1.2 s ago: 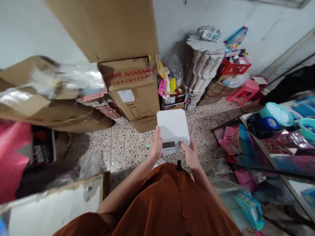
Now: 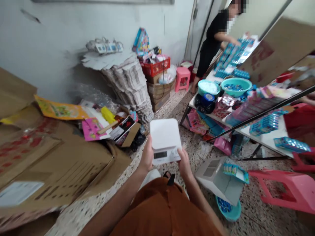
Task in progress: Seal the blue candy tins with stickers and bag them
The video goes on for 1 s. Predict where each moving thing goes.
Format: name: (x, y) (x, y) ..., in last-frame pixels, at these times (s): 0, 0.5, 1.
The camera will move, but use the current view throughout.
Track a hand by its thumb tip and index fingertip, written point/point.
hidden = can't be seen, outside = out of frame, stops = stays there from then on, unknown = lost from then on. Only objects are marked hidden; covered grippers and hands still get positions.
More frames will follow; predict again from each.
white digital kitchen scale: (165, 140) (162, 128) (150, 111)
left hand: (151, 136)/(159, 133) (151, 121)/(155, 120) (142, 104)/(147, 106)
right hand: (179, 149)/(174, 147) (171, 135)/(171, 134) (155, 115)/(158, 116)

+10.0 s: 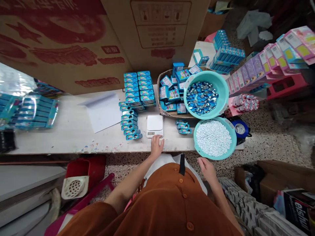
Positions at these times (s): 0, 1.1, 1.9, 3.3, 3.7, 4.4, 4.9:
blue candy tin: hidden (156, 129) (143, 125) (139, 123) (141, 125) (148, 125) (150, 123)
left hand: (163, 140)/(163, 136) (154, 133)/(155, 127) (142, 129)/(140, 122) (138, 127)/(137, 120) (140, 128)/(139, 121) (147, 128)/(146, 121) (149, 127)/(149, 119)
right hand: (199, 160)/(196, 160) (205, 161)/(202, 161) (159, 142)/(159, 135) (158, 144)/(158, 132) (160, 147)/(164, 139) (170, 150)/(173, 144) (179, 153)/(181, 149)

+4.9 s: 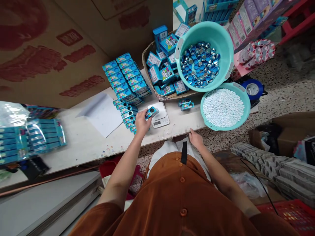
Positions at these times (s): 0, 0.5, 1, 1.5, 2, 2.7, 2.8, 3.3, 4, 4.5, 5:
handful of white candies: hidden hidden hidden hidden hidden hidden hidden (227, 113) (194, 110) (163, 104) (159, 104)
left hand: (152, 116)/(149, 109) (154, 116)/(151, 109) (150, 120)/(143, 114) (157, 143)/(154, 139) (158, 142)/(157, 138) (158, 141)/(157, 139) (157, 142)/(157, 139) (153, 143)/(153, 141) (151, 145)/(152, 144) (147, 149)/(148, 147) (145, 152)/(146, 149)
right hand: (190, 134)/(191, 129) (193, 135)/(193, 131) (210, 124)/(208, 121) (213, 112)/(219, 107) (210, 111)/(213, 111) (221, 105)/(219, 112) unknown

